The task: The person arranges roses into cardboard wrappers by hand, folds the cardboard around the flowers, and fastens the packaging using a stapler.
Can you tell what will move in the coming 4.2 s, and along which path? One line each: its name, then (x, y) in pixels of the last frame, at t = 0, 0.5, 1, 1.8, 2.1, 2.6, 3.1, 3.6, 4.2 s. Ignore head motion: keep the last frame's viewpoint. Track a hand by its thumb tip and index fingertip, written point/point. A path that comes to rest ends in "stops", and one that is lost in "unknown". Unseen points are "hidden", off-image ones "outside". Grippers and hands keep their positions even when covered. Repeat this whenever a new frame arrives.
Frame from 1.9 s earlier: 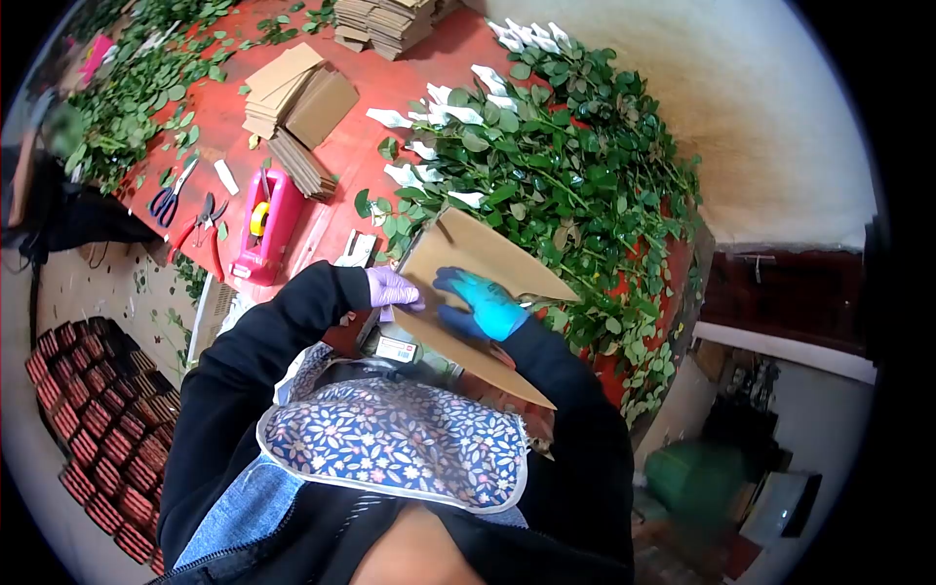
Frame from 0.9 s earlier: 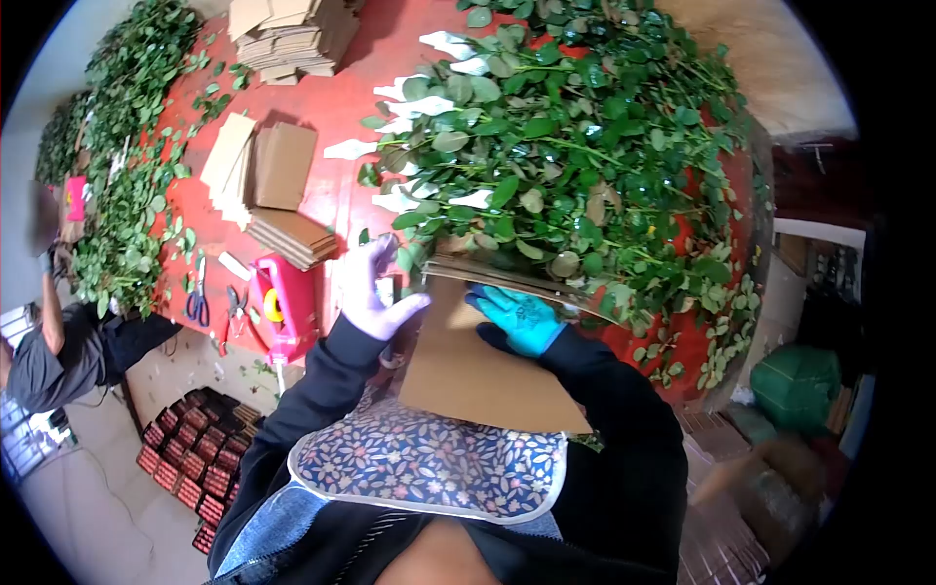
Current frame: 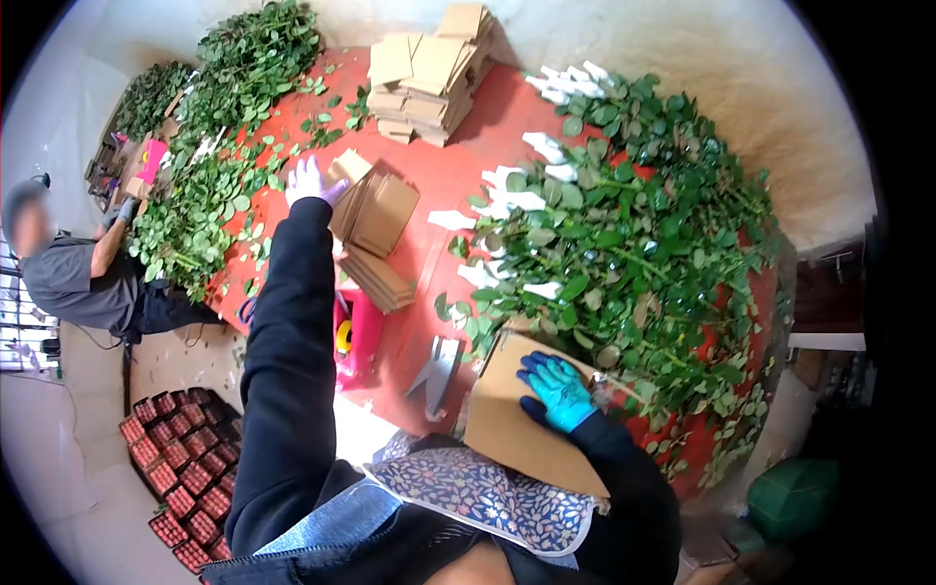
large cardboard wrapper sheet: (526, 402) (527, 407) (545, 399) stops
small cardboard divider: hidden (371, 252) (521, 381) (503, 380) (515, 366) (521, 370) (525, 381) stops
bunch of roses: hidden hidden hidden hidden hidden (612, 219) (609, 216) (594, 236) (638, 202)
left hand: (343, 184)/(308, 153) (376, 254)/(389, 251) (516, 385)/(517, 385) (487, 391)/(481, 383) (510, 381)/(520, 375) stops
right hand: (527, 403)/(524, 374) (528, 397)/(523, 370) (542, 390)/(538, 363) (525, 370)/(529, 384) (524, 369)/(529, 383) (555, 438)/(556, 420) (584, 228)/(587, 218) (553, 241)/(553, 231) (626, 196)/(620, 194)

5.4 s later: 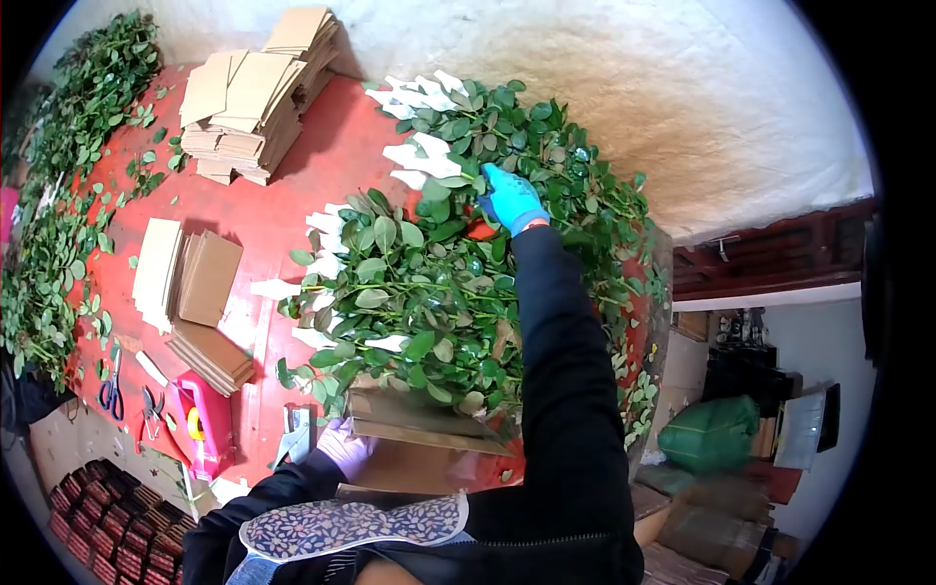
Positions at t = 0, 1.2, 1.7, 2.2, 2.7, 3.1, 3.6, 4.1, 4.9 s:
bunch of roses: (505, 183) (788, 376) (811, 431) (448, 488) (462, 446) (444, 454) (508, 463) (429, 456) (425, 451)
left hand: (366, 438)/(374, 423) (367, 444)/(383, 431) (365, 446)/(381, 430) (345, 480)/(376, 451) (360, 459)/(367, 453) (362, 455)/(372, 442) (360, 456)/(379, 444) (368, 464)/(389, 451) (358, 465)/(377, 448)
right hand: (476, 200)/(483, 172) (776, 353)/(798, 342) (818, 452)/(834, 404) (465, 493)/(453, 471) (475, 449)/(472, 433) (461, 450)/(459, 445) (539, 462)/(524, 443) (436, 450)/(436, 435) (430, 441)/(428, 422)

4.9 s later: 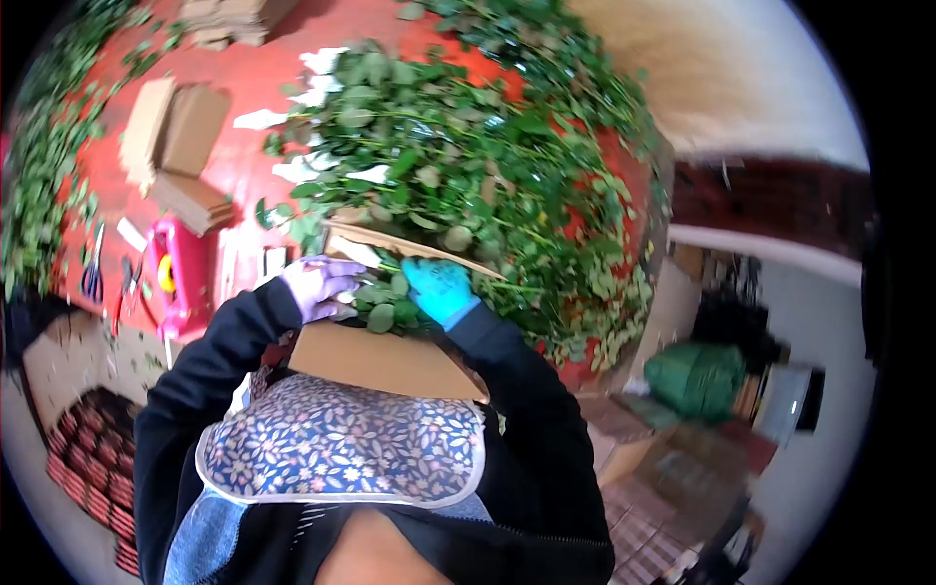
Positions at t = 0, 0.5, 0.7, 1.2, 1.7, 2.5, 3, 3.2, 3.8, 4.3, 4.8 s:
single long-stemmed rose: hidden hidden hidden hidden (448, 82) (609, 155) (458, 278) (420, 278) stops
white mesh bud sleeves: hidden hidden hidden hidden hidden hidden hidden hidden hidden (346, 293) (294, 286)
left hand: (332, 310)/(353, 287) (334, 311)/(366, 277) (336, 313)/(367, 275) (342, 323)/(367, 279) (346, 320)/(369, 279) (339, 305)/(359, 270) (330, 307)/(357, 263) (330, 305)/(357, 262) (332, 303)/(356, 266) (364, 264)/(348, 264) (300, 247)/(304, 246)
right hand: (413, 291)/(412, 268) (411, 291)/(410, 264) (414, 306)/(410, 268) (439, 122)/(444, 103) (448, 68)/(447, 57) (665, 231)/(660, 188) (465, 292)/(466, 270) (411, 290)/(418, 260) (397, 280)/(396, 267) (397, 278)/(398, 256) (399, 281)/(403, 264)

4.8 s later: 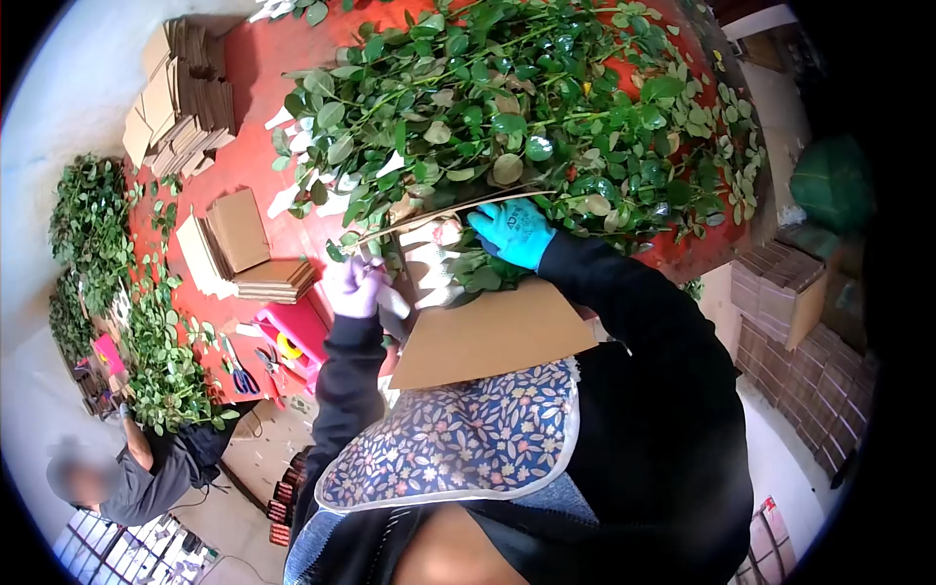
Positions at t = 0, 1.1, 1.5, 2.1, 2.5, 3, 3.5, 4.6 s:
bunch of roses: (480, 268) (480, 268) (480, 268) (480, 268) (480, 268) (472, 261) (479, 250) (476, 246)
white mesh bud sleeves: (389, 298) (428, 275) (428, 270) (418, 283) (371, 411) hidden hidden hidden
left hand: (374, 264)/(377, 260) (408, 253)/(408, 259) (431, 285)/(432, 281) (384, 291)/(388, 291) (368, 424)/(364, 416) (381, 346)/(377, 346) (420, 292)/(420, 290) (431, 308)/(447, 296)
right hand: (485, 239)/(479, 221) (486, 240)/(476, 218) (487, 239)/(477, 218) (486, 238)/(475, 216) (479, 234)/(470, 210) (467, 289)/(465, 281) (464, 292)/(462, 281) (475, 283)/(484, 281)

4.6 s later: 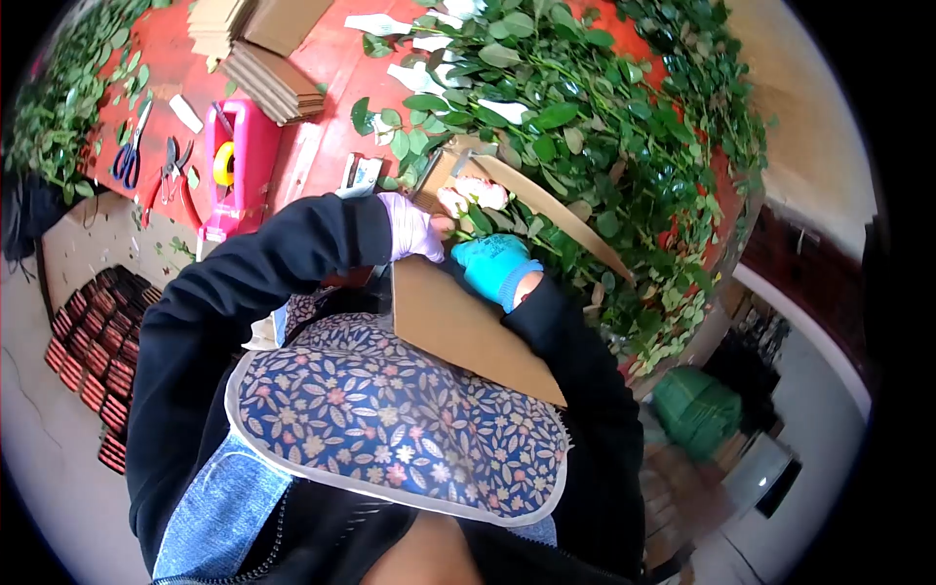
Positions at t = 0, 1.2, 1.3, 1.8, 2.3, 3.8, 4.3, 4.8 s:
bunch of roses: (505, 241) (500, 243) (503, 239) (499, 248) (497, 252) (484, 259) (481, 256) (489, 255)
left hand: (419, 255)/(439, 257) (427, 236)/(440, 227) (426, 236)/(439, 228) (436, 232)/(446, 220) (439, 233)/(451, 222) (430, 232)/(449, 231) (434, 221)/(454, 213) (439, 231)/(462, 216)
right hand: (464, 263)/(467, 266) (472, 229)/(480, 214) (471, 225)/(479, 211) (475, 235)/(476, 217) (513, 226)/(525, 203) (485, 222)/(479, 195) (492, 259)/(490, 241) (512, 218)/(518, 190)

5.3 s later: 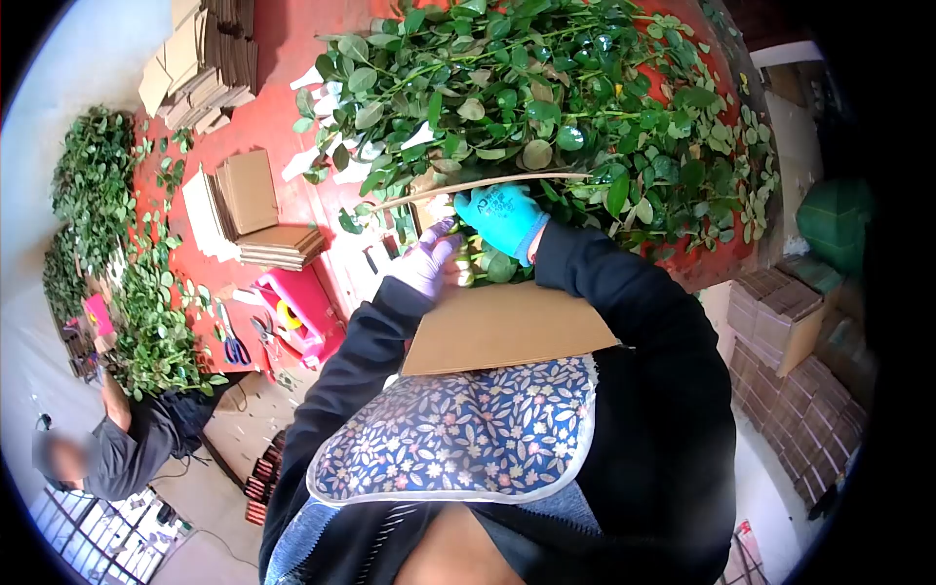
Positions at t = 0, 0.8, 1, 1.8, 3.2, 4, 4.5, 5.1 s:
bunch of roses: (497, 252) (497, 261) (500, 263) (514, 187) (514, 187) (514, 187) hidden hidden
large cardboard wrapper sheet: hidden hidden hidden hidden (682, 243) (746, 336) (827, 357) (688, 391)
left hand: (456, 240)/(456, 226) (453, 238)/(456, 218) (455, 240)/(457, 216) (412, 203)/(420, 190) (426, 343)/(427, 329) (608, 300)/(618, 286) (778, 239)/(835, 229) (377, 344)/(368, 319)
right hand: (485, 209)/(469, 192) (492, 234)/(475, 212) (486, 231)/(471, 215) (706, 298)/(705, 292) (709, 241)/(713, 241) (743, 422)/(748, 415) unknown

